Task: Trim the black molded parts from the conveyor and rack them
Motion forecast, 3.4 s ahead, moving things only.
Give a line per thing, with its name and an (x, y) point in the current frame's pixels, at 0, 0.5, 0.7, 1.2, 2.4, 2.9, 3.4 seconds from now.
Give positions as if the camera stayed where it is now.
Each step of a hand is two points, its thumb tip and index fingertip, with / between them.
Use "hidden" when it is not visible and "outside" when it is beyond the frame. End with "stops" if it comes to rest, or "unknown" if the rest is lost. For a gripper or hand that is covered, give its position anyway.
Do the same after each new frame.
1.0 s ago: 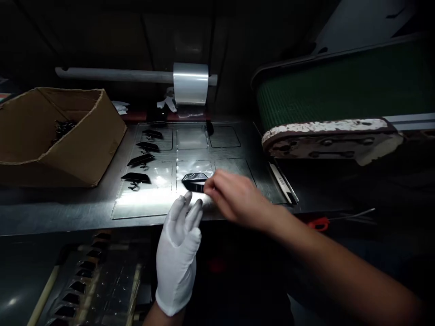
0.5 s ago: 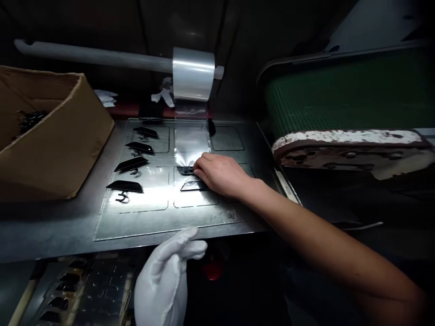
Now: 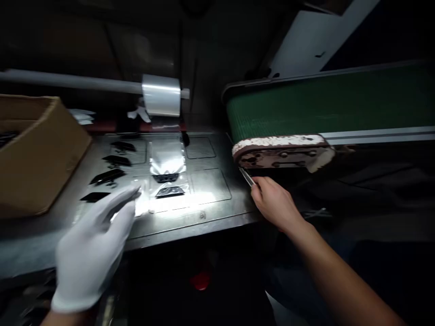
black molded part: (165, 177) (160, 176) (163, 177) (171, 178) hidden outside hidden
cream-handled trimming knife: (249, 179) (167, 181) (193, 180) (227, 189) hidden hidden (236, 187)
left hand: (135, 199)/(135, 183) (154, 188)/(152, 187) (155, 187)/(152, 185) (164, 193)/(168, 195) unknown
right hand: (251, 186)/(247, 181) (174, 180)/(166, 179) (207, 180)/(197, 177) (237, 197)/(234, 183) (180, 296)/(185, 282) (178, 298)/(182, 288) (188, 283)/(184, 282)

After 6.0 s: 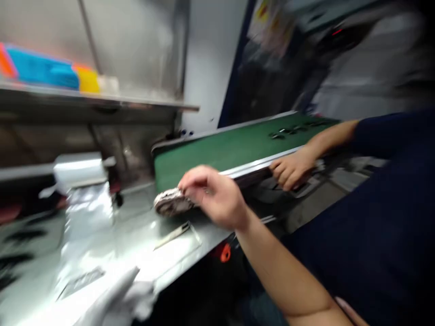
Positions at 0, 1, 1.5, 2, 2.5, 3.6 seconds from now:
left hand: (125, 279)/(158, 259) outside/(143, 321) outside outside outside outside
right hand: (195, 180)/(192, 176) outside outside (160, 315)/(151, 313) outside (143, 323)/outside

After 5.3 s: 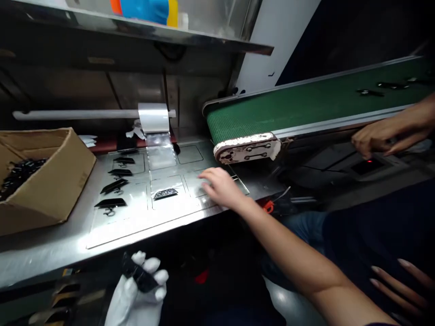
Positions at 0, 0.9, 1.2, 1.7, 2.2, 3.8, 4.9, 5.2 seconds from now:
black molded part: (139, 273) (196, 259) (199, 262) (199, 265) (198, 261) (196, 259) (189, 257) (182, 254)
cream-handled trimming knife: (233, 178) (212, 245) (215, 249) (214, 257) (219, 235) (215, 238) (215, 254) (222, 221)
left hand: (139, 272)/(141, 253) (187, 258)/(197, 239) (191, 260)/(203, 243) (194, 261)/(204, 245) (194, 259)/(201, 243) (192, 256)/(198, 244) (189, 260)/(186, 245) (178, 257)/(181, 244)
right hand: (204, 183)/(199, 178) (211, 253)/(202, 251) (214, 257)/(203, 254) (217, 266)/(204, 263) (224, 239)/(207, 230) (220, 237)/(216, 236) (221, 252)/(213, 251) (226, 223)/(214, 215)

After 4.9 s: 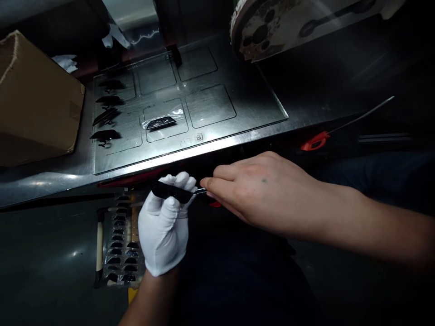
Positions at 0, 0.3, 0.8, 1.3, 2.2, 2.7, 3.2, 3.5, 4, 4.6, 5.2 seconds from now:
black molded part: (173, 191) (163, 187) (163, 178) (169, 168) (166, 172) (180, 177) (174, 172) (177, 171) (169, 165) (169, 169) (171, 170)
cream-handled trimming knife: (202, 191) (219, 148) (246, 94) (276, 82) (276, 82) (276, 82) (276, 82) (276, 82) (243, 98) (203, 168) (208, 171)
left hand: (173, 194)/(169, 178) (158, 190)/(161, 176) (156, 181)/(159, 166) (168, 171)/(170, 159) (164, 174)/(165, 162) (182, 176)/(188, 164) (169, 173)/(173, 161) (170, 173)/(174, 162) (163, 164)/(172, 155) (165, 170)/(171, 159) (173, 170)/(175, 158)
right hand: (218, 189)/(210, 187) (229, 154)/(214, 145) (251, 99)/(244, 88) (205, 185)/(187, 169) (206, 190)/(185, 177) (188, 171)/(176, 155) (210, 190)/(194, 174) (212, 178)/(203, 168) (253, 110)/(241, 101) (222, 170)/(204, 163) (228, 174)/(208, 165)

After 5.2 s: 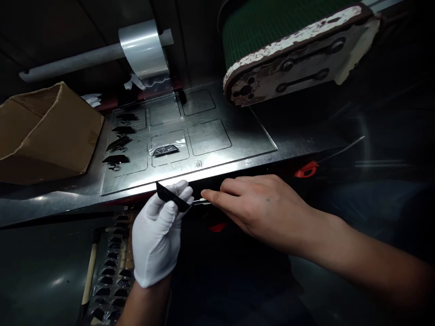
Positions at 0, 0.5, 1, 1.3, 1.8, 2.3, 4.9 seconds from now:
black molded part: (172, 197) (168, 201) (186, 216) (192, 218) (195, 220) (195, 218) hidden
cream-handled trimming knife: (203, 201) (202, 202) (201, 192) (203, 195) (206, 193) (204, 195) (236, 130)
orange air blow gun: (307, 170) (307, 170) (307, 170) (307, 170) (307, 170) (307, 170) (280, 249)
left hand: (174, 198)/(176, 185) (173, 201)/(172, 188) (183, 210)/(196, 202) (190, 213)/(200, 203) (194, 214)/(203, 208) (192, 212)/(204, 210) (226, 200)/(222, 199)
right hand: (223, 201)/(205, 192) (221, 203)/(208, 195) (221, 197)/(202, 185) (218, 197)/(204, 188) (222, 193)/(211, 187) (221, 192)/(215, 192) (271, 257)/(277, 254)

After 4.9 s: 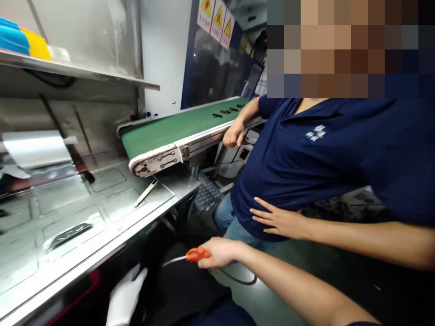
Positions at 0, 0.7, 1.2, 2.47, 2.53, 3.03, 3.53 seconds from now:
black molded part: hidden (104, 274) (103, 253) (61, 208) (61, 208) (67, 214) (74, 208)
cream-handled trimming knife: (146, 192) (146, 192) (146, 192) (146, 190) (134, 192) (109, 206) (138, 196)
orange air blow gun: (198, 255) (189, 194) stops
left hand: (154, 249)/(151, 253) (99, 275)/(100, 269) (112, 257)/(109, 254) outside (6, 241)/(2, 236) (54, 228)/(55, 227) (71, 223)/(75, 228)
right hand: (199, 271)/(203, 267) (166, 227)/(166, 232) (120, 260)/(121, 265) (143, 190)/(140, 190) (132, 193)/(129, 192) (112, 199)/(108, 200) (140, 195)/(137, 186)

